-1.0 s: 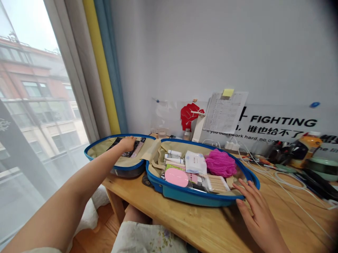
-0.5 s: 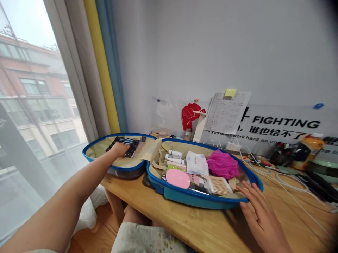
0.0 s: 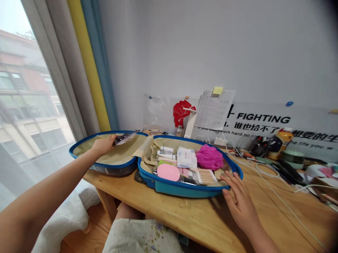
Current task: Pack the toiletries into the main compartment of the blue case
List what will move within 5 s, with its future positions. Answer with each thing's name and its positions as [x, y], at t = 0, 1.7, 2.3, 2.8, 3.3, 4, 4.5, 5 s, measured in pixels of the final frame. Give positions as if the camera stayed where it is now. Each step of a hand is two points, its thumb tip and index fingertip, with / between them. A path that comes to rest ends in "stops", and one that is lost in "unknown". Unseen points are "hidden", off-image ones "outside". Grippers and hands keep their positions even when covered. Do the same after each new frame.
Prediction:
blue hard-shell case: [151, 163] [151, 163] [148, 167] [143, 167] [153, 162] [150, 163] [152, 163] [146, 163]
pack of dark toothbrushes: [124, 138] hidden [167, 161] [167, 161] [167, 161] [167, 161] [175, 151] [174, 148]
right hand: [224, 190]/[219, 177] [224, 190]/[219, 177] [224, 189]/[220, 176] [213, 186]/[211, 170] [231, 165]/[228, 156] [219, 155]/[218, 149] [177, 159]/[182, 155] [185, 151]/[186, 149]

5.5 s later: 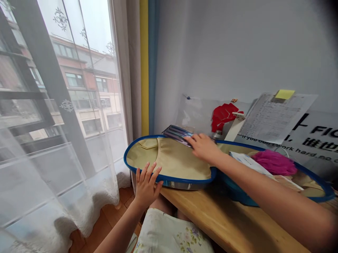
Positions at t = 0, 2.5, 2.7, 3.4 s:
pack of dark toothbrushes: [181, 135] [163, 150] stops
white tissue packet: [248, 162] hidden [206, 141] hidden

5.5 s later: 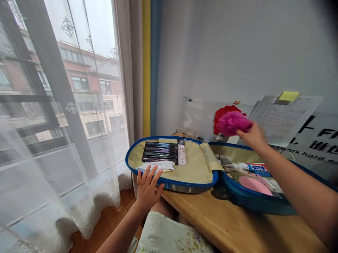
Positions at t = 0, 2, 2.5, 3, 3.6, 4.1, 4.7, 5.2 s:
toothpaste tube: [254, 168] hidden hidden hidden [157, 162] [156, 162] [162, 163] [162, 163]

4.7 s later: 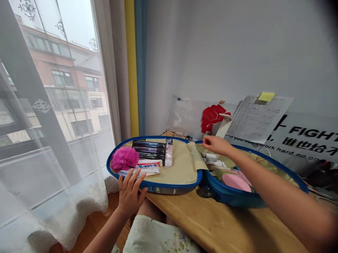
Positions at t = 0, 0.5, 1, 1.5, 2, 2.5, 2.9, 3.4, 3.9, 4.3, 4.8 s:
pink oval sponge: [236, 183] [236, 183] [236, 183] [236, 183] [236, 183] [236, 183] [238, 184] [219, 143] [173, 170] stops
right hand: [201, 145]/[204, 145] [233, 160]/[233, 159] [231, 159]/[231, 157] [222, 162]/[220, 160] [225, 168]/[225, 167] [227, 171]/[227, 167] [241, 182]/[237, 176] [226, 142]/[224, 142] [178, 176]/[174, 176] [177, 178]/[170, 175] [200, 147]/[194, 145]

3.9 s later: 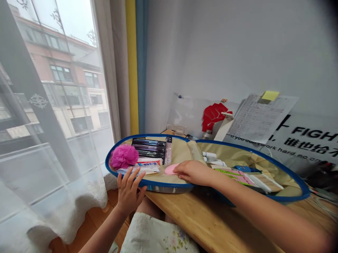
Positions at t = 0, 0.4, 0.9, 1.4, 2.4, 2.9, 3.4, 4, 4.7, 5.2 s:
slim green and pink packet: [233, 171] [233, 171] [233, 171] [234, 174] [219, 142] [170, 147] [167, 150] stops
right hand: [178, 175]/[173, 175] [177, 177]/[169, 174] [201, 147]/[195, 144] [226, 167]/[230, 169] [219, 145]/[220, 147] [167, 147]/[169, 149] [166, 152]/[169, 150] [185, 141]/[189, 145] [225, 173]/[226, 174] [226, 169]/[228, 171]

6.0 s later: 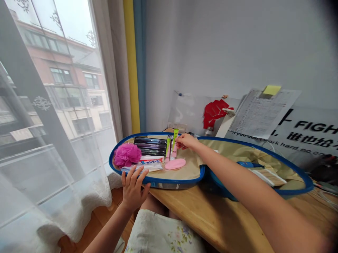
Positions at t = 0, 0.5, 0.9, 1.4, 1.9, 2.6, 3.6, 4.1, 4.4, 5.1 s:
slim green and pink packet: [240, 174] [240, 174] [240, 174] [240, 174] [240, 174] [234, 169] [177, 142] [173, 148] stops
right hand: [173, 139]/[174, 141] [170, 147]/[173, 148] [171, 148]/[173, 149] [181, 134]/[183, 137] [236, 171]/[230, 168] [234, 171]/[235, 169] [176, 138]/[178, 140] [173, 146]/[176, 148] [174, 147]/[177, 148] [208, 135]/[209, 136]

